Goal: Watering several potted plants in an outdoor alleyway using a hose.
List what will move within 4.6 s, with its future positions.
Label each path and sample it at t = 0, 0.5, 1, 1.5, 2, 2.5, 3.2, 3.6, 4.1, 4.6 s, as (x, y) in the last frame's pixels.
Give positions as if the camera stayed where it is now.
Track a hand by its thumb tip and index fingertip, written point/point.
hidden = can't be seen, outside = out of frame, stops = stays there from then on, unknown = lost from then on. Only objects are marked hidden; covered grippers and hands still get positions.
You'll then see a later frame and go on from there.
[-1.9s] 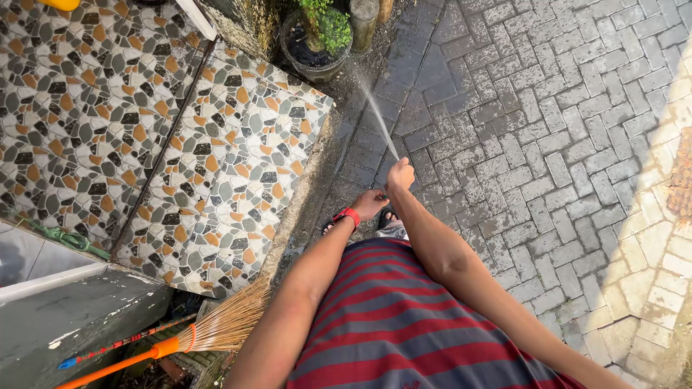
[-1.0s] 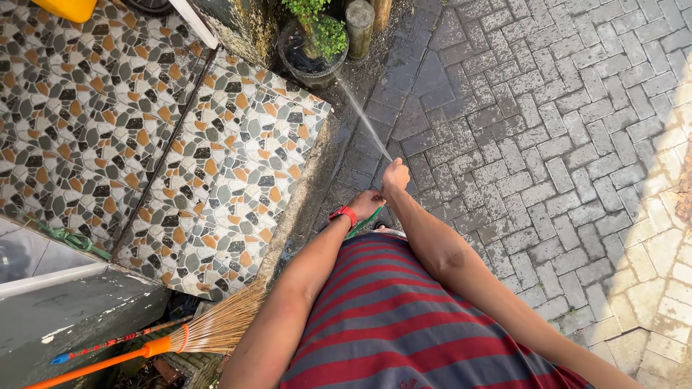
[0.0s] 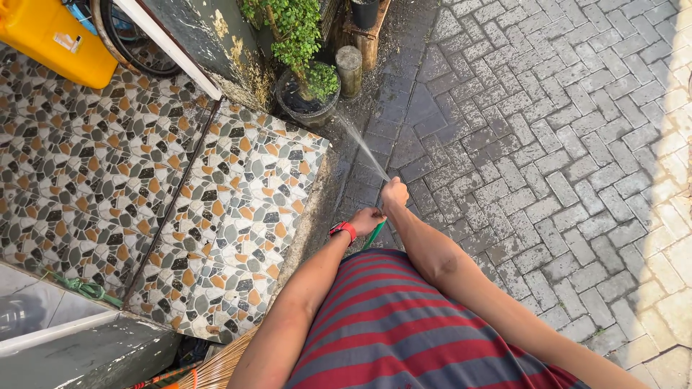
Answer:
green garden hose: (373, 234) (374, 234) (374, 233) (369, 207) (349, 227) (345, 230) (346, 232) (345, 230) (321, 180) (318, 183)
left hand: (386, 217)/(382, 217) (385, 216)/(382, 216) (384, 215)/(381, 214) (375, 170)/(382, 185) (354, 150)/(361, 163) (339, 152)/(342, 172) (333, 161)/(344, 174) (319, 173)/(336, 184) (317, 176)/(334, 186) (314, 180)/(327, 190)
right hand: (398, 178)/(390, 190) (398, 176)/(391, 189) (398, 176)/(392, 187) (396, 145)/(386, 159) (360, 141)/(343, 160) (367, 169)/(360, 177) (396, 202)/(389, 219) (400, 202)/(393, 219) stops

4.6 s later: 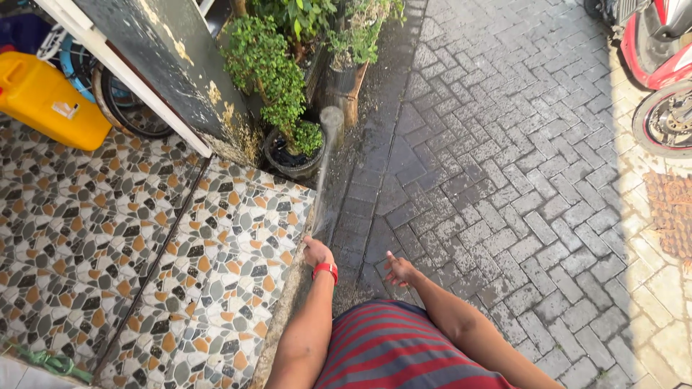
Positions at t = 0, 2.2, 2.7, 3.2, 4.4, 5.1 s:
green garden hose: (307, 239) hidden hidden hidden (308, 187) (319, 191)

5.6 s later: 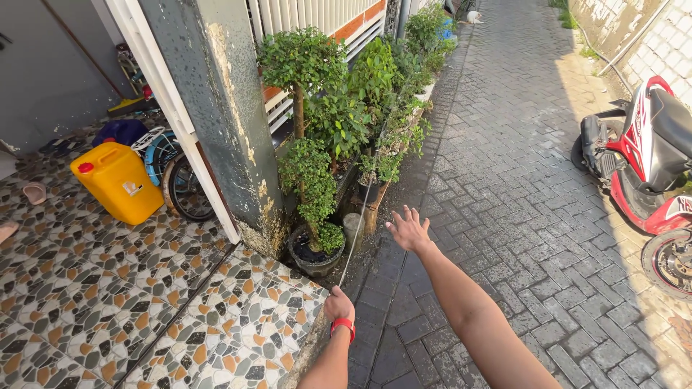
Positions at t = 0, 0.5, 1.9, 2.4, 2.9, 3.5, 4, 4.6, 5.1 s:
green garden hose: (336, 289) (332, 290) (324, 294) (329, 298) (327, 300) stops
left hand: (331, 284)/(338, 300) (328, 285)/(335, 300) (318, 290)/(328, 304) (326, 293)/(333, 309) (323, 296)/(331, 310) stops
right hand: (387, 224)/(393, 211) (389, 224)/(394, 212) (393, 230)/(399, 218) (390, 229)/(397, 215) (391, 233)/(397, 220) (388, 236)/(395, 224) (388, 239)/(394, 226) (387, 242)/(393, 229) (383, 240)/(390, 223)

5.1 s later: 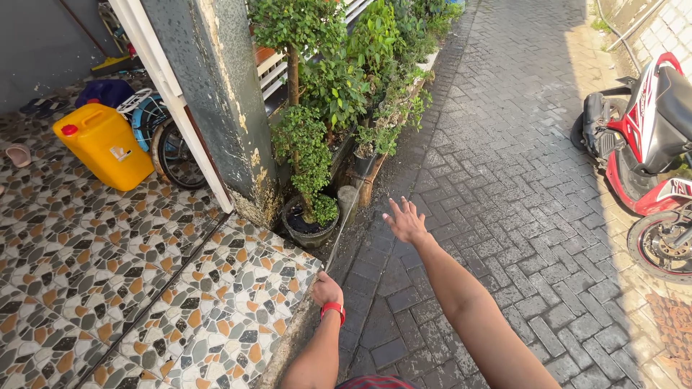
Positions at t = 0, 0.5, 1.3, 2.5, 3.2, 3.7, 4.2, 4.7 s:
green garden hose: (322, 274) (328, 272) (322, 287) (322, 290) (324, 277) (327, 271) stops
left hand: (318, 270)/(326, 284) (324, 267)/(331, 281) (317, 283)/(326, 295) (318, 285)/(326, 300) (321, 274)/(333, 288) (322, 267)/(331, 282) (324, 261)/(334, 274) (323, 265)/(335, 277)
right hand: (384, 215)/(391, 198) (357, 257)/(357, 259) (341, 295)/(328, 304) (340, 307)/(329, 313) (339, 287)/(330, 297) (337, 275)/(328, 288) (338, 266)/(329, 276) (336, 268)/(329, 283)

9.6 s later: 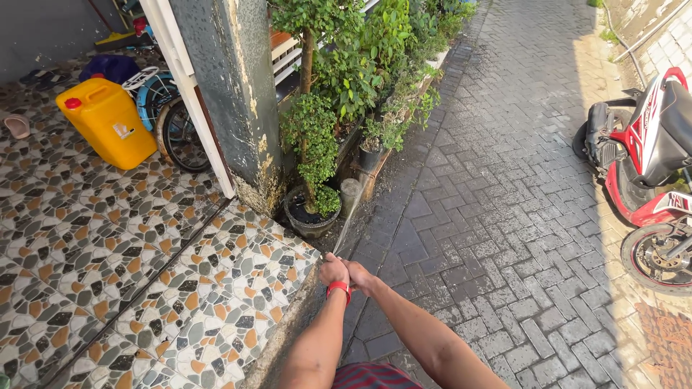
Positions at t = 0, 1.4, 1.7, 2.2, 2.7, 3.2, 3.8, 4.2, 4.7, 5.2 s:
green garden hose: (331, 255) (328, 258) outside (328, 261) (326, 260) (324, 258) (331, 307) (332, 302) (331, 281) (321, 258)

